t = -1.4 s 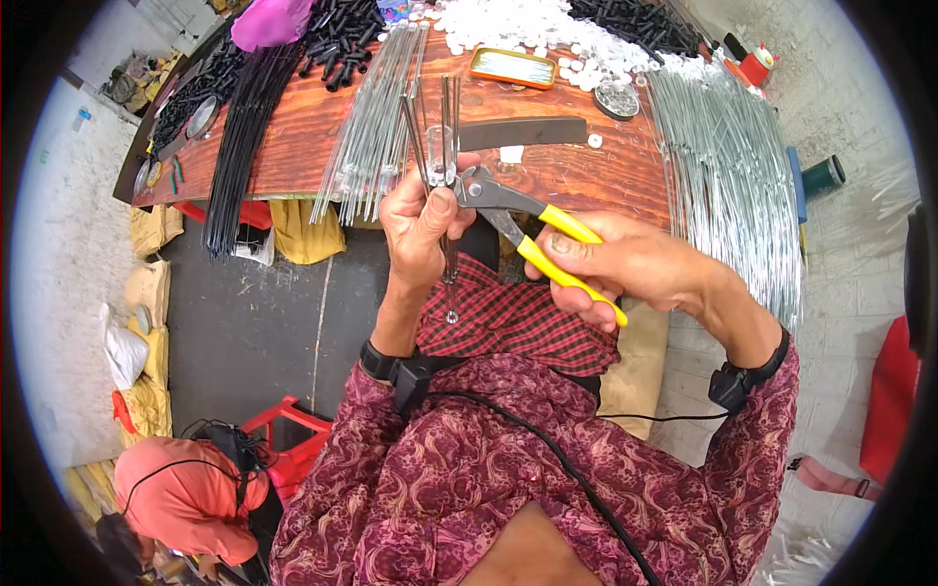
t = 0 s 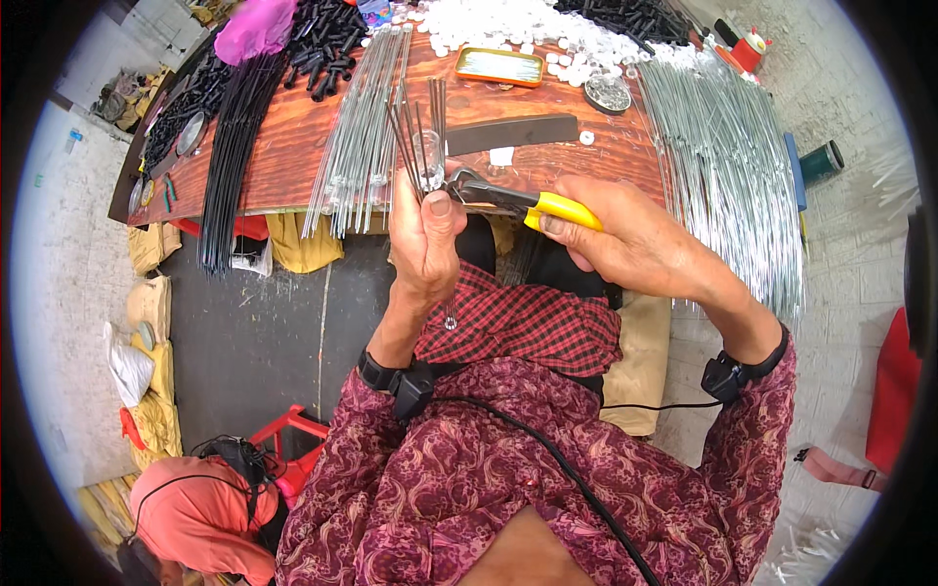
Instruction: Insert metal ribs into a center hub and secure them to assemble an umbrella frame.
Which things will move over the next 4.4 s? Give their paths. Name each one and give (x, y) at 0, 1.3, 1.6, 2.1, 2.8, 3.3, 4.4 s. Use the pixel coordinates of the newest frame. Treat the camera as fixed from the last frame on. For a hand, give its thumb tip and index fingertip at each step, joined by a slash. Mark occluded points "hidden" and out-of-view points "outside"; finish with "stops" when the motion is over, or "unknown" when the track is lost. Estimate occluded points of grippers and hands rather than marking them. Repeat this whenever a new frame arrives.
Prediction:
yellow-handled pliers: (533, 207) (572, 147) (609, 92) (597, 85) (596, 84) (589, 84) (626, 72)
umbrella frame of ribs with hub: (435, 209) (417, 207) (389, 202) (377, 185) (366, 198) (370, 196) (400, 191)
left hand: (437, 194)/(445, 161) (414, 189)/(429, 147) (376, 185)/(395, 163) (345, 159)/(380, 122) (327, 173)/(369, 130) (335, 180)/(365, 134) (376, 163)/(401, 124)
right hand: (550, 229)/(561, 223) (571, 180)/(577, 192) (614, 116)/(620, 109) (619, 97)/(619, 91) (615, 96)/(615, 85) stops

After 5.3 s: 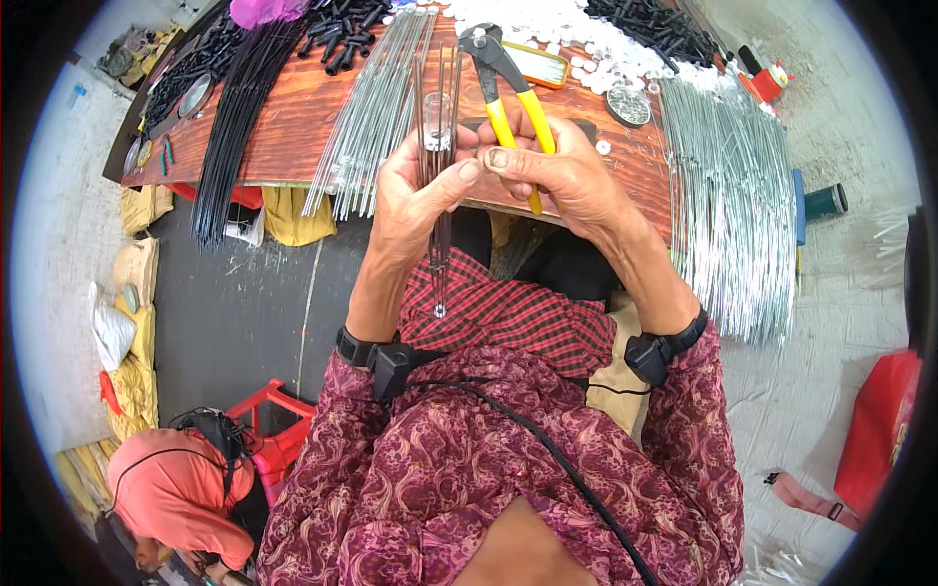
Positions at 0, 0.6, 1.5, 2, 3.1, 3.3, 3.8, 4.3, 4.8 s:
umbrella frame of ribs with hub: (438, 179) (425, 164) stops
left hand: (472, 168)/(466, 139) (465, 156)/(449, 129) (443, 146)/(444, 112) (441, 150)/(437, 111) (454, 156)/(435, 109) (453, 156)/(436, 112) (455, 156)/(442, 114) (456, 156)/(440, 113) (455, 153)/(432, 115)
right hand: (491, 157)/(483, 137) (484, 149)/(508, 132) (469, 145)/(476, 124) (456, 139)/(463, 121) (460, 136)/(462, 118) (464, 133)/(456, 125) (466, 138)/(471, 120) (467, 139)/(472, 120) (459, 130)/(478, 108)

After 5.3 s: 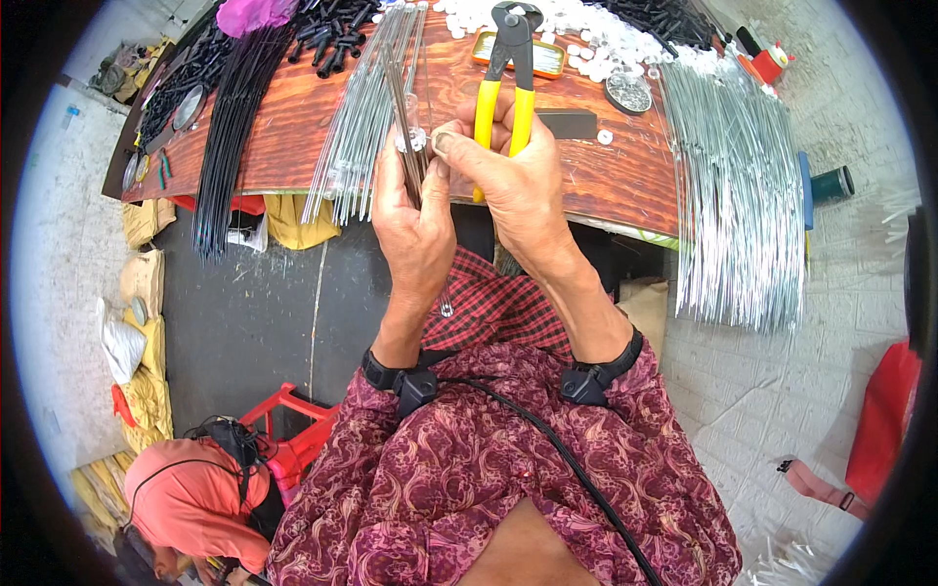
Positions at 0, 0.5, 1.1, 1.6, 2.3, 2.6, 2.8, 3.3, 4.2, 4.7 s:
yellow-handled pliers: (506, 91) (514, 97) (520, 94) (516, 96) (509, 111) (514, 107) (519, 95) (522, 120) (496, 187) (500, 186)
left hand: (438, 156)/(407, 116) (448, 158)/(418, 119) (448, 160)/(418, 120) (449, 160)/(421, 120) (450, 162)/(422, 121) (450, 161)/(422, 121) (447, 157)/(422, 121) (427, 162)/(431, 117) stops
right hand: (448, 137)/(463, 113) (456, 139)/(473, 117) (460, 135)/(476, 114) (458, 140)/(472, 119) (457, 143)/(465, 124) (459, 140)/(470, 117) (455, 138)/(477, 117) (487, 151)/(486, 154) (506, 215)/(498, 214) (510, 211)/(499, 212)

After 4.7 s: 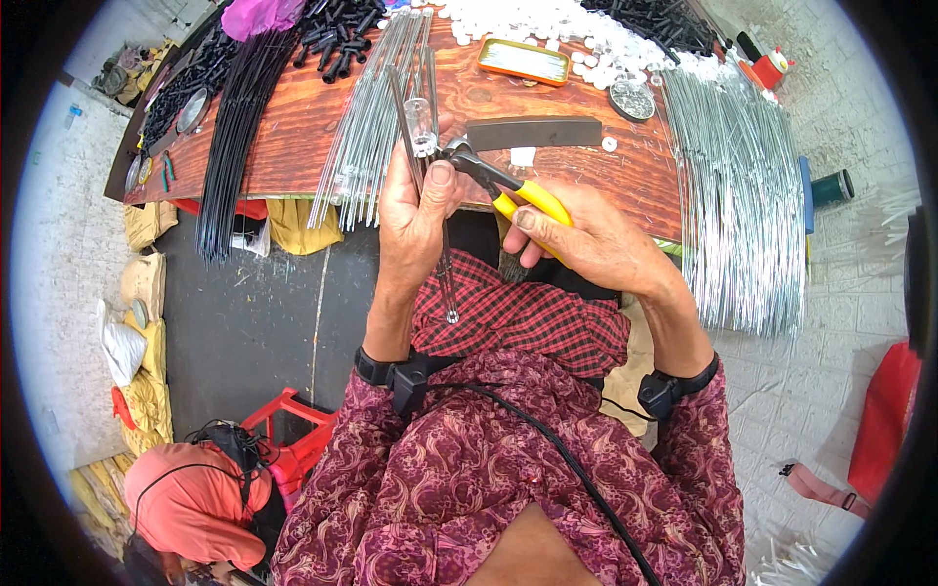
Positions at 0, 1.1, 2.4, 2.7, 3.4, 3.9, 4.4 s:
yellow-handled pliers: (511, 192) (502, 185) (524, 165) (522, 171) (641, 178) (648, 180) (648, 180)
umbrella frame of ribs with hub: (431, 183) (421, 188) (433, 187) (438, 188) (553, 174) (464, 142) (416, 112)
left hand: (447, 159)/(445, 120) (426, 160)/(436, 130) (423, 158)/(449, 135) (438, 157)/(455, 134) (514, 239)/(521, 208) (458, 146)/(493, 114) (379, 118)/(371, 90)
right hand: (520, 217)/(509, 218) (517, 214)/(511, 212) (551, 193)/(554, 175) (546, 189)/(550, 174) (643, 191)/(653, 168) (510, 250)/(498, 230) (414, 122)/(423, 131)

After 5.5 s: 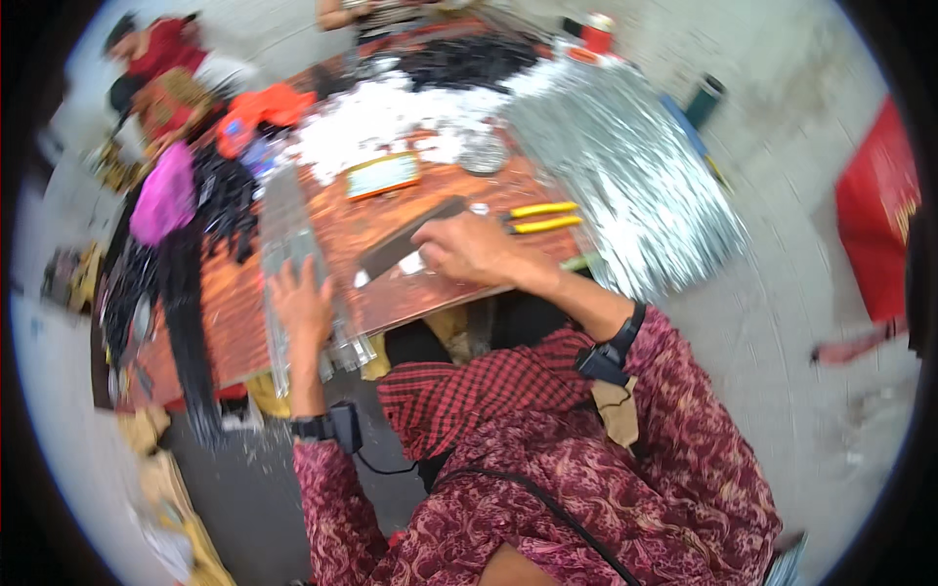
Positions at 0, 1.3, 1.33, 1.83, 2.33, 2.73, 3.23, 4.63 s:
bundle of silver metal ribs: hidden hidden hidden hidden hidden hidden (600, 165) (429, 94)
left hand: (330, 280)/(310, 255) (399, 305)/(387, 270) (399, 306)/(387, 271) (407, 304)/(396, 270) (411, 303)/(401, 270) (405, 308)/(392, 277) (404, 306)/(391, 276) (436, 298)/(439, 278)
right hand: (436, 247)/(436, 239) (618, 192)/(623, 185) (617, 191)/(623, 183) (627, 172)/(632, 174) (623, 169)/(637, 160) (618, 167)/(629, 165) (605, 167)/(615, 168) (428, 132)/(417, 158)

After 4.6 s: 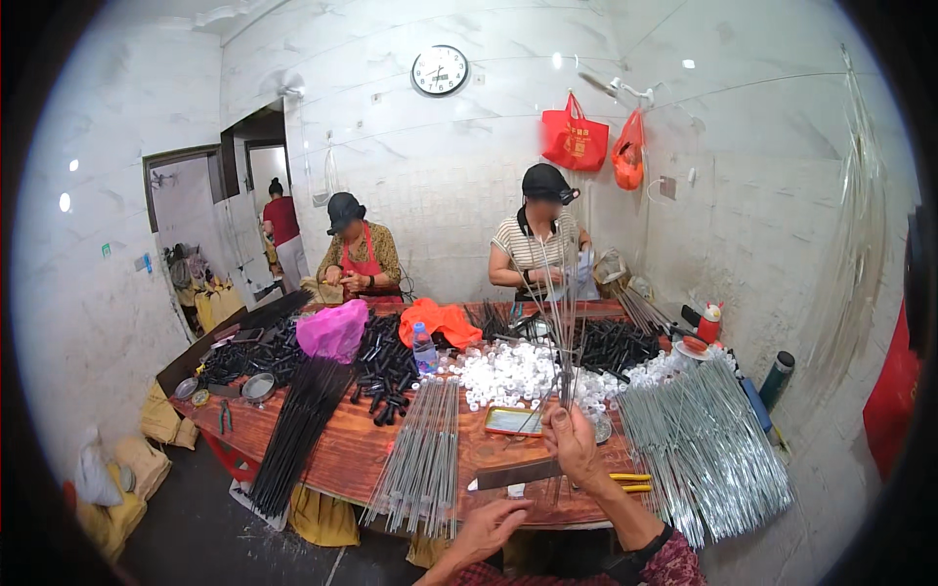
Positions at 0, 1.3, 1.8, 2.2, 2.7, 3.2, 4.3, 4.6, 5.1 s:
bundle of silver metal ribs: (566, 384) (529, 442) (530, 438) (519, 456) (588, 429) (556, 444) (608, 422) (536, 456) (562, 446)
silver metal rib with hinged stretcher: hidden hidden hidden hidden (388, 426) (512, 453) (481, 450) (498, 450) (461, 450)
left hand: (521, 515)/(527, 504) (524, 510)/(535, 499) (515, 499)/(528, 496) (507, 459)/(510, 457) (407, 436)/(405, 430) (525, 460)/(519, 457) (493, 453)/(495, 456) (503, 454)/(506, 454) (464, 448)/(471, 448)
right hand: (559, 409)/(546, 422) (524, 485)/(514, 480) (525, 464)/(529, 466) (530, 478)/(534, 475) (583, 451)/(580, 454) (562, 450)/(557, 452) (603, 437)/(601, 442) (526, 473)/(521, 473) (538, 475)/(538, 475)

